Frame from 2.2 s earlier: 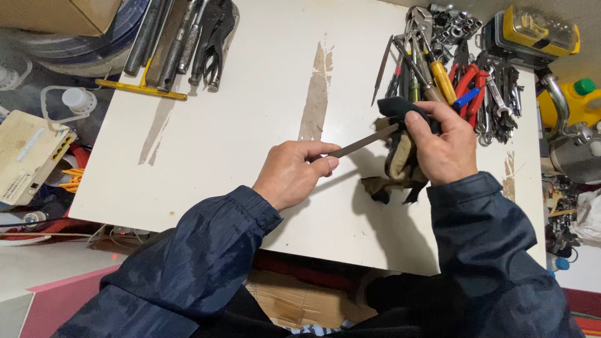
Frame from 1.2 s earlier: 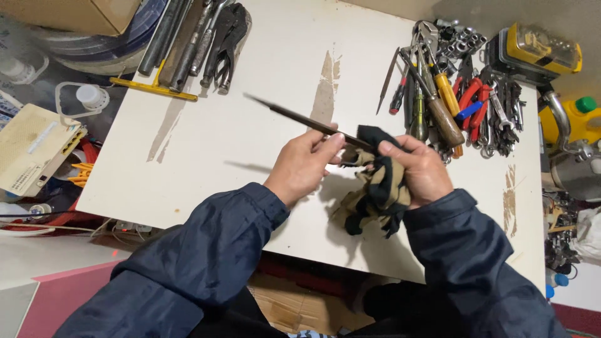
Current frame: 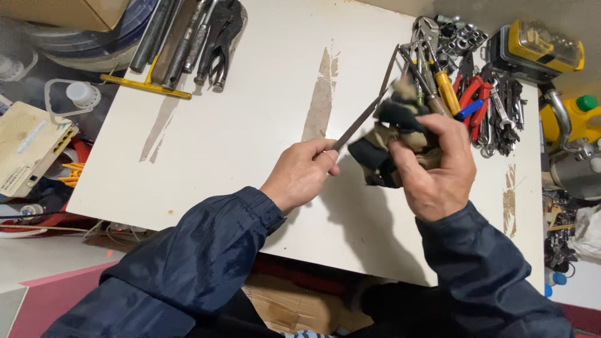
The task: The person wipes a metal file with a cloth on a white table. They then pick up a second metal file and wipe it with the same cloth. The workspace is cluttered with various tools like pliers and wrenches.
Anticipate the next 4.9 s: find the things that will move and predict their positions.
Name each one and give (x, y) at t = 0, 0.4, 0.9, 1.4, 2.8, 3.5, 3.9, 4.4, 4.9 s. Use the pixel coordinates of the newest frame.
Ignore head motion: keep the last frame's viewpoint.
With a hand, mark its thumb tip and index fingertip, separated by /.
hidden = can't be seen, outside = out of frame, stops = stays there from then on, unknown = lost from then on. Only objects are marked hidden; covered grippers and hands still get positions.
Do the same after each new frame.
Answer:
flat metal file: (350, 131) (356, 161) (352, 149) (348, 137) (357, 161) (360, 161) (369, 165) (378, 157) (394, 168)
khaki and black cloth: (393, 139) (385, 145) (374, 140) (369, 178) (371, 167) (376, 160) (385, 161) (394, 162) (415, 154)
left hand: (333, 155)/(342, 153) (341, 170)/(353, 169) (333, 157)/(347, 166) (325, 152)/(336, 159) (340, 168)/(351, 184) (346, 167)/(360, 173) (356, 173)/(365, 171) (361, 169)/(373, 171) (381, 180)/(388, 176)
right hand: (395, 141)/(417, 118) (397, 136)/(399, 119) (359, 153)/(367, 130) (380, 165)/(389, 152) (384, 134)/(389, 119) (388, 129)/(393, 121) (416, 123)/(422, 118) (427, 123)/(432, 117) (446, 111)/(456, 101)

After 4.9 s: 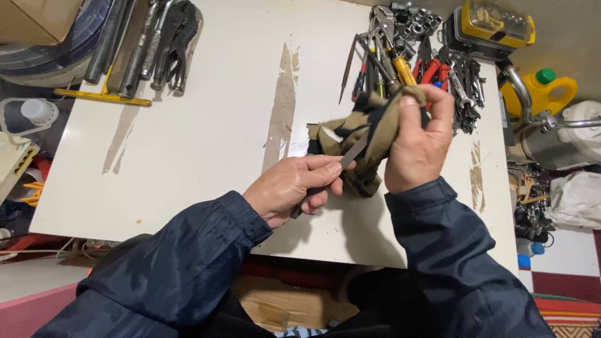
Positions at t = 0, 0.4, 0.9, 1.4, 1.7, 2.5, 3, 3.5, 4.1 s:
flat metal file: (353, 153) (345, 144) (344, 152) (339, 160) (335, 164) (326, 171) (356, 158) (348, 159) (357, 155)
khaki and black cloth: (370, 137) (355, 149) (361, 139) (343, 153) (352, 147) (340, 157) (370, 146) (361, 149) (374, 142)
left hand: (339, 166)/(349, 162) (334, 160)/(334, 149) (339, 166)/(340, 159) (328, 155)/(332, 159) (327, 148)/(342, 163) (328, 152)/(332, 168) (337, 164)/(336, 180) (336, 157)/(338, 174) (342, 161)/(344, 180)
right hand: (394, 92)/(401, 81) (379, 124)/(383, 115) (389, 102)/(407, 95) (356, 123)/(378, 107) (371, 113)/(393, 97) (363, 127)/(362, 120) (419, 89)/(421, 90) (389, 104)/(394, 101) (410, 93)/(413, 92)

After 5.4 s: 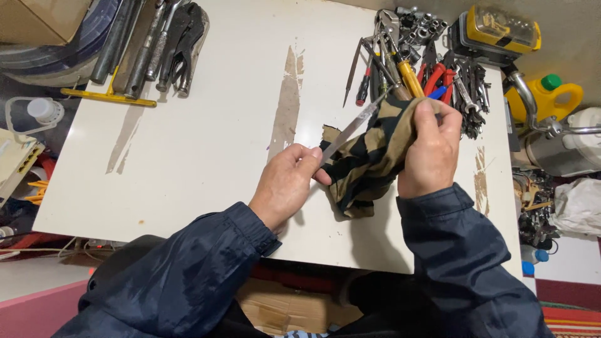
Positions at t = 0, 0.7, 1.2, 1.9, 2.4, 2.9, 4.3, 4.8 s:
flat metal file: (338, 142) (326, 158) (326, 158) (326, 159) (331, 158) (360, 130) (337, 157) (339, 158)
khaki and black cloth: (374, 155) (345, 170) (350, 170) (347, 173) (357, 166) (319, 165) (369, 163) (373, 161)
left hand: (317, 150)/(322, 164) (315, 150)/(321, 165) (307, 144)/(316, 165) (303, 133)/(319, 165) (304, 133)/(316, 165) (302, 136)/(312, 164) (320, 156)/(322, 172) (323, 160)/(330, 179)
right hand: (426, 100)/(428, 102) (335, 139)/(357, 132) (344, 131)/(362, 122) (350, 133)/(354, 124) (370, 123)/(374, 113) (310, 171)/(308, 164) (378, 121)/(382, 109) (390, 113)/(397, 100)

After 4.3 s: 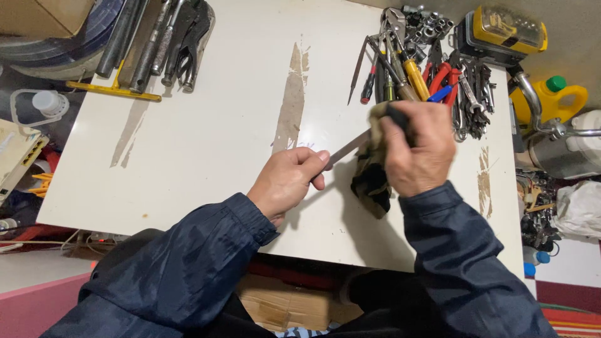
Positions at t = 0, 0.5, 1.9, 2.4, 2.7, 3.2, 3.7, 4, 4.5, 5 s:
flat metal file: (343, 153) (346, 155) (345, 146) (344, 152) (324, 161) (359, 129) (338, 152) (319, 163) (326, 160) (341, 153)
khaki and black cloth: (376, 160) (380, 158) (390, 155) (377, 160) (344, 154) (332, 162) (365, 166) (338, 156) (344, 158) (367, 165)
left hand: (326, 152)/(328, 168) (329, 157)/(336, 175) (331, 157)/(330, 158) (320, 156)/(328, 166) (318, 153)/(326, 164) (312, 139)/(322, 161) (320, 136)/(329, 166) (318, 134)/(326, 161) (319, 138)/(325, 169) (320, 157)/(327, 168)
right hand: (385, 118)/(390, 106) (398, 110)/(405, 97) (416, 107)/(424, 95) (397, 114)/(401, 103) (338, 147)/(341, 134) (326, 158)/(328, 145) (373, 127)/(377, 116) (337, 148)/(337, 136) (342, 149)/(340, 138) (378, 123)/(383, 113)

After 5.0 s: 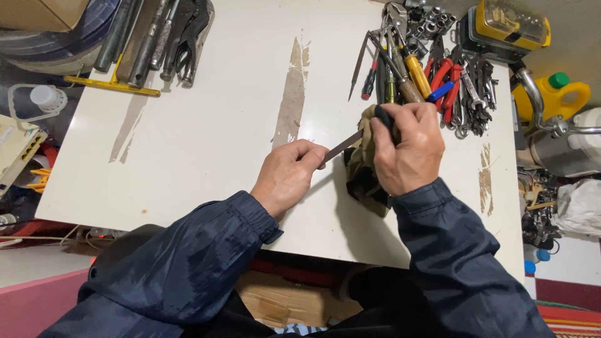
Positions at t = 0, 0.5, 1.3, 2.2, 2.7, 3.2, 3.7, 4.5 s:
flat metal file: (341, 147) (341, 147) (332, 154) (314, 166) (365, 121) (341, 148) (345, 145) (332, 157)
khaki and black cloth: (366, 160) (366, 160) (355, 159) (336, 153) (341, 150) (362, 163) (369, 160) (350, 159)
left hand: (319, 151)/(326, 163) (320, 153)/(327, 154) (318, 151)/(329, 157) (319, 147)/(331, 149) (328, 148)/(333, 151) (326, 153)/(335, 157) (334, 153)/(340, 155) (325, 153)/(336, 156)
right hand: (378, 118)/(382, 107) (376, 118)/(381, 108) (354, 133)/(358, 120) (333, 150)/(333, 135) (336, 147)/(338, 132) (373, 123)/(377, 109) (382, 116)/(389, 100) (351, 137)/(353, 123)

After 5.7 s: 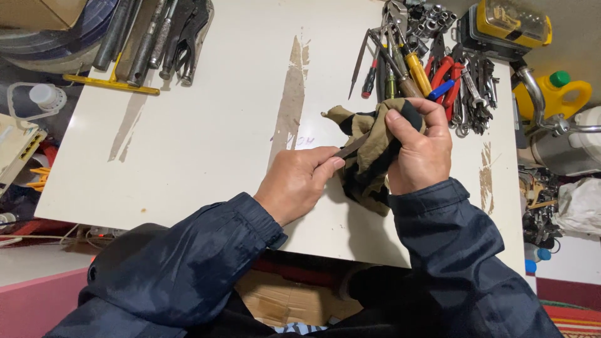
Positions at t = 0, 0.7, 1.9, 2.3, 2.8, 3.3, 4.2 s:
flat metal file: (349, 149) (357, 149) (362, 152) (361, 147) (364, 150) (364, 151) (360, 147)
khaki and black cloth: (373, 150) (385, 148) (387, 154) (391, 149) (391, 149) (393, 150) (385, 152)
left hand: (338, 160)/(342, 154) (341, 162)/(349, 155) (344, 166)/(352, 166) (344, 165)/(343, 148) (343, 161)/(351, 164) (342, 166)/(350, 162) (343, 165)/(347, 168)
right hand: (391, 110)/(407, 101) (412, 102)/(430, 91) (412, 100)/(422, 93) (420, 96)/(431, 88) (428, 92)/(438, 87) (426, 91)/(444, 84) (405, 100)/(417, 91)

